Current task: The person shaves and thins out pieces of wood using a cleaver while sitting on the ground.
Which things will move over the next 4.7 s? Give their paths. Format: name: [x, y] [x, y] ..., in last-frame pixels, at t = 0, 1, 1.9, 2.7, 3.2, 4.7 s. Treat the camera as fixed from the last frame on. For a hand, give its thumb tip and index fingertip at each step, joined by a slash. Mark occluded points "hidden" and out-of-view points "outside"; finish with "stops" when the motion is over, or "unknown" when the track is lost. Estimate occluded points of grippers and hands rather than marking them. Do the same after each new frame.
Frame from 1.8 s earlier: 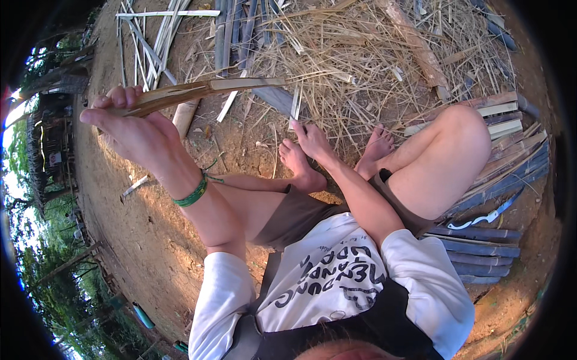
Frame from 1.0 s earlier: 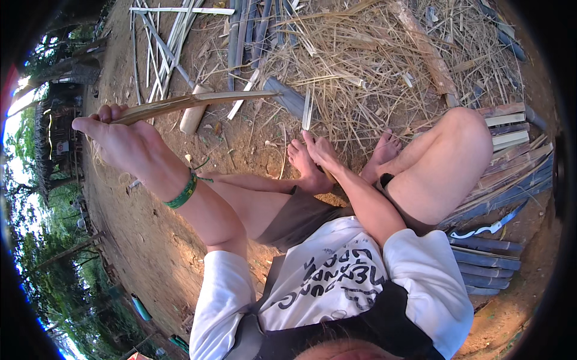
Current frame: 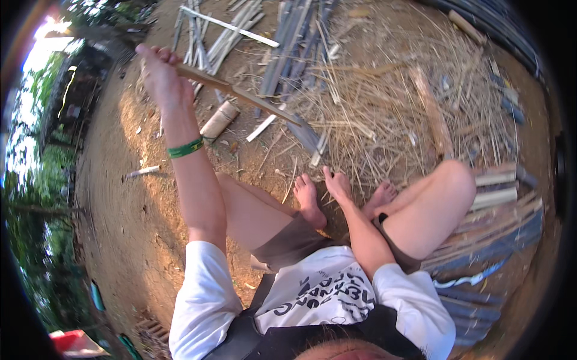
dark-backed bamboo slat: [234, 91] [324, 29] [293, 44] [328, 55] [321, 55] outside
wooden-handled cleaver: [323, 155] [339, 125] stops
left hand: [139, 52]/[160, 50] [226, 56]/[246, 59] [257, 32]/[260, 34] [279, 60]/[267, 32] [307, 55]/[303, 48] [290, 81]/[287, 82]
right hand: [325, 166]/[331, 179] [373, 71]/[384, 68] [357, 66]/[357, 56] [360, 71]/[361, 55] [353, 73]/[354, 59] [370, 25]/[386, 17]

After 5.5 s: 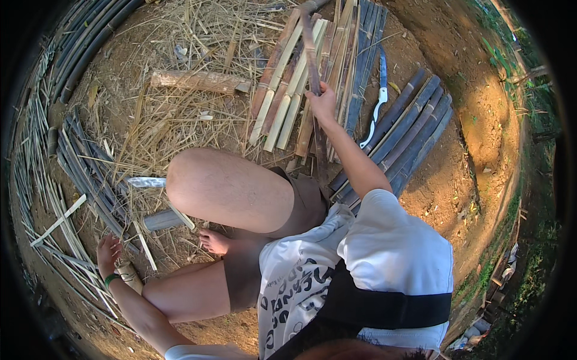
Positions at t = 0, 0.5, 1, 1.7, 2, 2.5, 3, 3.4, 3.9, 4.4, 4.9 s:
reddish-brown bamboo slat with pale inner face: [298, 94] [298, 94] [298, 94] [302, 85] [242, 47] [38, 100] [59, 192] [83, 266] [89, 280] [93, 259] [108, 278]
wooden-handled cleaver: [153, 183] [153, 183] [153, 183] [153, 183] [153, 183] [153, 183] [153, 183] [168, 185] [168, 185] [136, 192] [142, 227]
left hand: [108, 233]/[111, 235] [106, 230]/[109, 231] [106, 234]/[109, 236] [110, 239]/[113, 241] [105, 221]/[109, 221] [67, 207]/[79, 196] [86, 296]/[76, 279] [83, 349]/[71, 329] [61, 314]/[65, 301] [63, 281]/[69, 268] [83, 326]/[83, 307]
right hand: [307, 91]/[314, 84] [320, 86]/[331, 84] [310, 102]/[318, 81] [290, 94]/[291, 92] [260, 40]/[262, 39] [56, 64]/[52, 74] [59, 178]/[55, 191] [195, 195]/[189, 184] [190, 191]/[194, 179] [146, 205]/[154, 193] [158, 242]/[179, 242]

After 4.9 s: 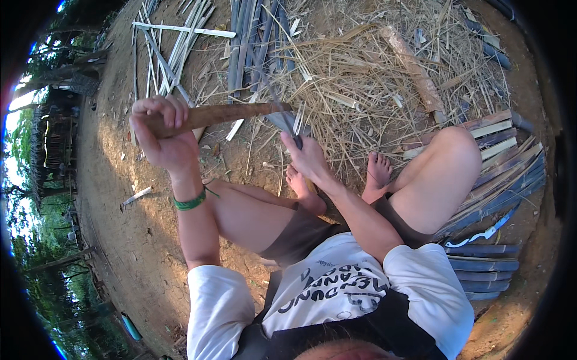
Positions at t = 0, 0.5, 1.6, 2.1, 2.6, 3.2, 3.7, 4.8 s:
reddish-brown bamboo slat with pale inner face: [215, 114] [208, 122] [237, 113] [238, 102] [216, 107] [222, 102] [221, 101] [208, 106]
wooden-handled cleaver: [283, 112] [291, 129] [219, 109] [220, 112] [219, 120] [294, 123] [313, 132] [293, 139]
left hand: [127, 123]/[153, 109] [121, 158]/[158, 145] [164, 165]/[186, 139] [168, 171]/[187, 144] [155, 158]/[174, 141] [155, 148]/[171, 135] [145, 131]/[161, 122] [136, 107]/[151, 118]
right hand: [281, 137]/[292, 155] [297, 140]/[301, 161] [269, 147]/[280, 167] [266, 154]/[275, 169] [259, 152]/[271, 169] [293, 137]/[297, 156] [312, 141]/[319, 159] [293, 145]/[297, 168]

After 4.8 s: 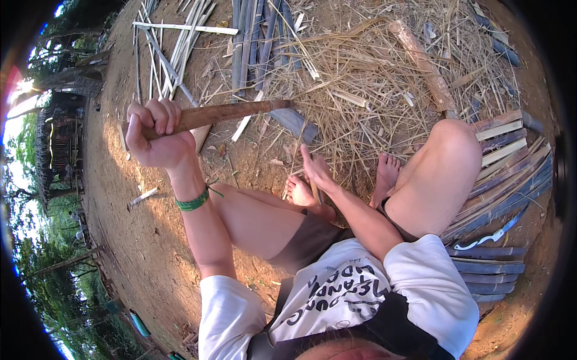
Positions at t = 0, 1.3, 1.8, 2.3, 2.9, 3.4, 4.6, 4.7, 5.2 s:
reddish-brown bamboo slat with pale inner face: [209, 115] [210, 117] [214, 112] [214, 112] [206, 106] [215, 133] [231, 139] [230, 148] [220, 136]
wooden-handled cleaver: [302, 139] [285, 148] [304, 143] [285, 142] [256, 118] [241, 106] [268, 138] [279, 135] [287, 130]
left hand: [131, 120]/[148, 130] [135, 118]/[151, 133] [136, 109]/[153, 126] [137, 108]/[154, 123] [107, 124]/[142, 105] [164, 174]/[166, 139] [179, 194]/[178, 147] [177, 208]/[182, 157] [152, 194]/[162, 150]
right hand: [302, 147]/[306, 170] [286, 155]/[293, 171] [303, 150]/[309, 172] [290, 151]/[296, 175] [275, 148]/[282, 164] [275, 159]/[275, 194] [276, 163]/[290, 185] [283, 157]/[294, 180] [292, 146]/[302, 169]

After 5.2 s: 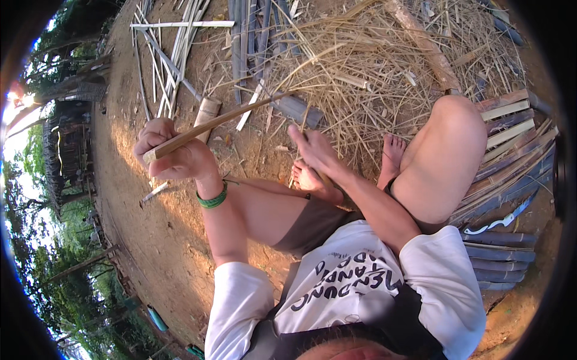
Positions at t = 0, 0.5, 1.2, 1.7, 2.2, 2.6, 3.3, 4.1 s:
reddish-brown bamboo slat with pale inner face: [213, 124] [208, 120] [206, 125] [187, 133] [176, 141] [175, 143] [177, 144] [179, 147]
wooden-handled cleaver: [287, 115] [309, 124] [279, 131] [303, 129] [319, 120] [316, 120] [318, 128] [317, 123]
left hand: [150, 183]/[160, 142] [147, 164]/[157, 134] [117, 183]/[149, 150] [124, 175]/[150, 146] [124, 158]/[153, 130] [125, 158]/[153, 130] [126, 164]/[152, 135] [127, 168]/[149, 142]
right hand: [292, 131]/[304, 153] [314, 132]/[324, 154] [284, 142]/[300, 160] [307, 133]/[315, 154] [324, 127]/[333, 145] [321, 129]/[330, 147] [324, 138]/[335, 152] [322, 132]/[336, 139]

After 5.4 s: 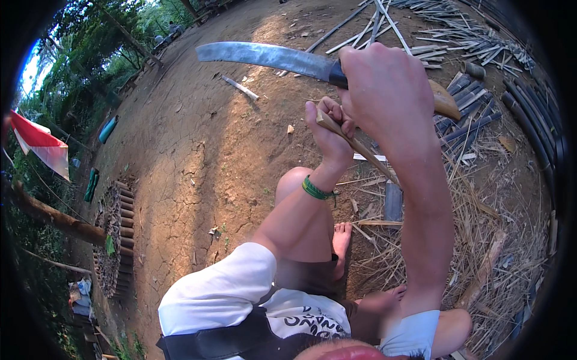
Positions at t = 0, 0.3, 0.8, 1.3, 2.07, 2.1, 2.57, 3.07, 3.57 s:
reddish-brown bamboo slat with pale inner face: [355, 144] [356, 150] [364, 153] stops
wooden-handled cleaver: [302, 63] [357, 84] [414, 190] [410, 218] stops
right hand: [352, 82]/[363, 76] [392, 127]/[406, 130] [400, 214]/[403, 224] [395, 237]/[398, 245] [390, 241]/[394, 247] stops

